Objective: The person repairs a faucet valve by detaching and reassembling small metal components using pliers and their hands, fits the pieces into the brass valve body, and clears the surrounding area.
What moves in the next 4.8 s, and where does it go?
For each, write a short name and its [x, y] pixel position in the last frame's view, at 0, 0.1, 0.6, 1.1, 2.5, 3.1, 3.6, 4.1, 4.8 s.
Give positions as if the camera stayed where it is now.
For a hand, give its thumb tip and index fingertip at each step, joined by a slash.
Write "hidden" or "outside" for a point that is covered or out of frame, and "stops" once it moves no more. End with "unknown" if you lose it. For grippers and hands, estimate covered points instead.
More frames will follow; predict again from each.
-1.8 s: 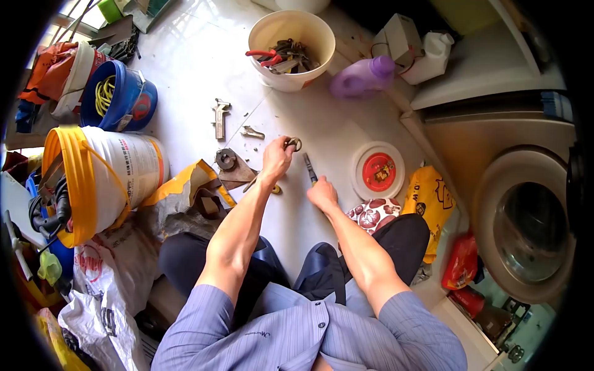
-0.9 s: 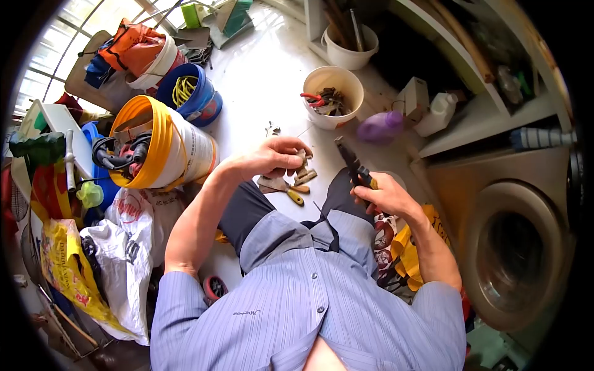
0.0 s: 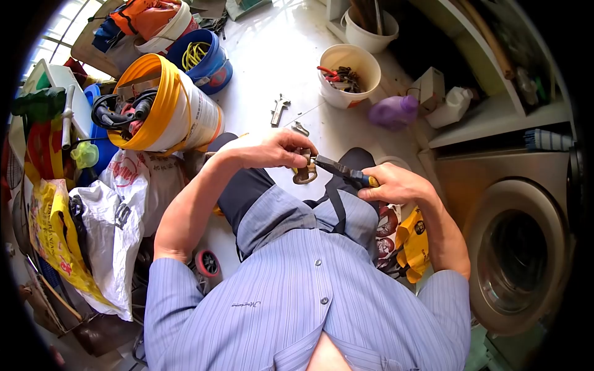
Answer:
black pliers with yellow-trimmed handles: [348, 173] [347, 174] [336, 182] [337, 184] [341, 167] [342, 166] [338, 158] [333, 163] [332, 158]
brass valve body with long tube: [304, 168] [303, 169] [297, 176] [301, 171] [300, 167] [300, 157] [306, 154] [290, 148] [303, 156]
left hand: [305, 164]/[313, 157] [306, 167]/[313, 160] [301, 174]/[300, 166] [294, 164]/[278, 156] [303, 148]/[292, 158] [300, 166]/[301, 144] [300, 174]/[307, 140] [278, 121]/[288, 137] [301, 174]/[302, 138]
right hand: [361, 196]/[372, 190] [360, 197]/[369, 189] [353, 206]/[353, 199] [349, 206]/[352, 201] [362, 176]/[359, 167] [358, 178]/[354, 167] [353, 173]/[351, 165] [352, 176]/[350, 166] [348, 174]/[347, 165]

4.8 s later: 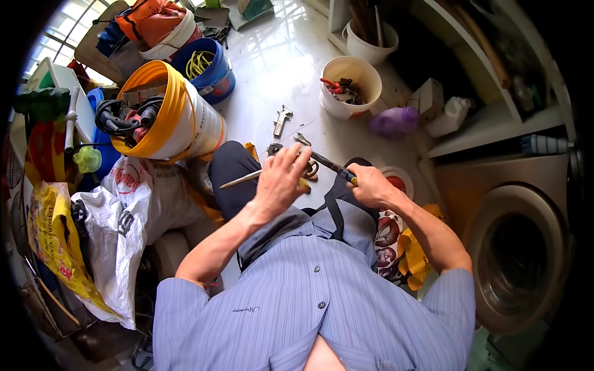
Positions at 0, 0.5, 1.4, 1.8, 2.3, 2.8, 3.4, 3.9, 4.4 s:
black pliers with yellow-trimmed handles: [336, 169] [330, 174] [327, 176] [322, 175] [324, 171] [319, 177] [321, 172] [316, 177] [316, 172]
brass valve body with long tube: [309, 167] [290, 160] [285, 166] [289, 168] [294, 172] [286, 167] [291, 171] [282, 169] [291, 172]
left hand: [306, 184]/[308, 149] [284, 151]/[273, 137] [280, 151]/[296, 166] [294, 183]/[287, 156] [297, 178]/[284, 150] [295, 183]/[280, 153] [296, 176]/[286, 151] [294, 184]/[278, 151] [300, 184]/[283, 152]
right hand: [352, 184]/[351, 176] [349, 187]/[346, 176] [344, 188]/[341, 177] [341, 191]/[337, 179] [343, 184]/[338, 173] [337, 190]/[333, 179] [336, 186]/[335, 180] [332, 192]/[332, 183] [334, 186]/[330, 175]

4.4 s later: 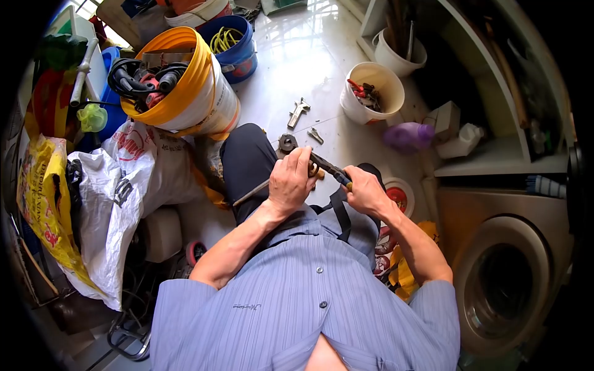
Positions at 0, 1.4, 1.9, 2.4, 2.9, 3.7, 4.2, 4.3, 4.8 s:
brass valve body with long tube: [312, 167] [298, 158] [300, 169] [296, 158] [299, 168] [296, 152] [298, 175] [298, 171] [295, 162]
left hand: [316, 179]/[308, 144] [291, 140]/[306, 155] [306, 176]/[307, 169] [302, 162]/[298, 150] [307, 171]/[304, 162] [300, 163]/[280, 132] [299, 170]/[290, 148] [306, 188]/[296, 145] [303, 177]/[291, 146]
right hand: [349, 188]/[347, 176] [347, 186]/[347, 175] [348, 188]/[343, 174] [348, 187]/[345, 174] [343, 192]/[341, 180] [340, 186]/[340, 177] [338, 191]/[336, 180] stops

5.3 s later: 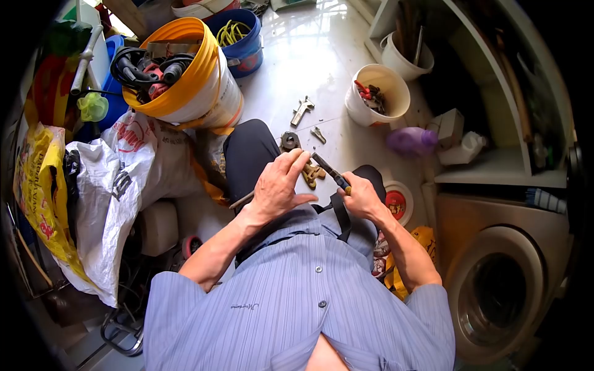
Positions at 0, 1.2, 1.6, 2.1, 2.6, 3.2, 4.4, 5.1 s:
brass valve body with long tube: [310, 171] [308, 165] [304, 162] [305, 169] [300, 157] [311, 166] [292, 170] [303, 169]
left hand: [314, 192]/[308, 151] [314, 178]/[299, 146] [313, 180]/[304, 146] [313, 187]/[295, 147] [290, 153]/[279, 137] [322, 189]/[310, 147] [294, 149]/[307, 150] [300, 159]/[291, 151]

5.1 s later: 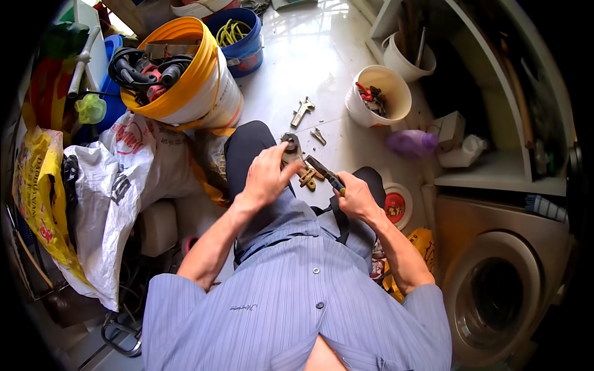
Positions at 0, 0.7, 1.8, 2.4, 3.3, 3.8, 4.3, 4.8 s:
black pliers with yellow-trimmed handles: [328, 175] [329, 177] [329, 176] [332, 177] [323, 177] [328, 181] [330, 184] [358, 178]
brass valve body with long tube: [303, 173] [298, 155] [301, 168] [297, 158] [298, 169] [296, 178] [285, 177] [269, 181]
left hand: [300, 164]/[291, 155] [314, 184]/[304, 149] [310, 178]/[307, 168] [284, 138]/[290, 146] [310, 185]/[294, 149] [308, 189]/[299, 157] [294, 182]/[293, 180] [278, 187]/[273, 194]
right hand: [339, 192]/[337, 181] [339, 195]/[339, 186] [341, 194]/[341, 186] [341, 192]/[342, 186] [336, 191]/[336, 183] [341, 197]/[338, 185] [347, 197]/[342, 184] [377, 185]/[369, 172]

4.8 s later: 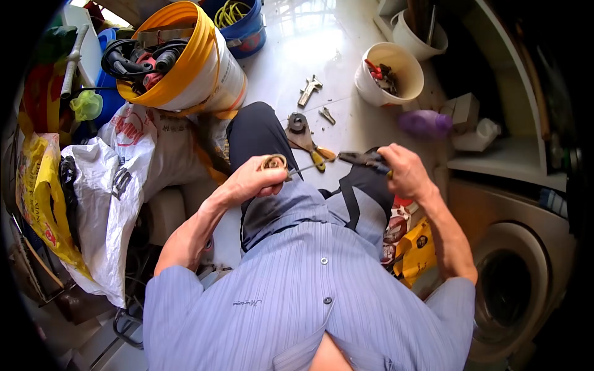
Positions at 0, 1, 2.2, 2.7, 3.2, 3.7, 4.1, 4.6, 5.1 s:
black pliers with yellow-trimmed handles: [369, 161] [399, 169] [401, 179] [417, 170] [436, 157] [420, 159] [404, 173] [387, 161] [369, 141]
brass valve body with long tube: [275, 166] [281, 171] [280, 186] [294, 176] [285, 179] [299, 138] [313, 138] [293, 137] [311, 166]
thin metal needle rod: [314, 165] [334, 168] [333, 175] [345, 178] [380, 161] [358, 130] [355, 132] [343, 121] [328, 117]
left hand: [284, 172]/[280, 180] [289, 186]/[286, 171] [286, 197]/[287, 174] [283, 164]/[289, 177] [288, 171]/[286, 167] [317, 140]/[316, 143] [319, 130]/[319, 136] [306, 130]/[307, 140] [311, 159]/[309, 166]
right hand: [390, 168]/[381, 155] [420, 171]/[414, 159] [426, 178]/[421, 164] [442, 164]/[437, 151] [466, 156]/[460, 146] [429, 174]/[431, 160] [400, 186]/[403, 178] [384, 174]/[388, 172] [371, 157]/[376, 164]

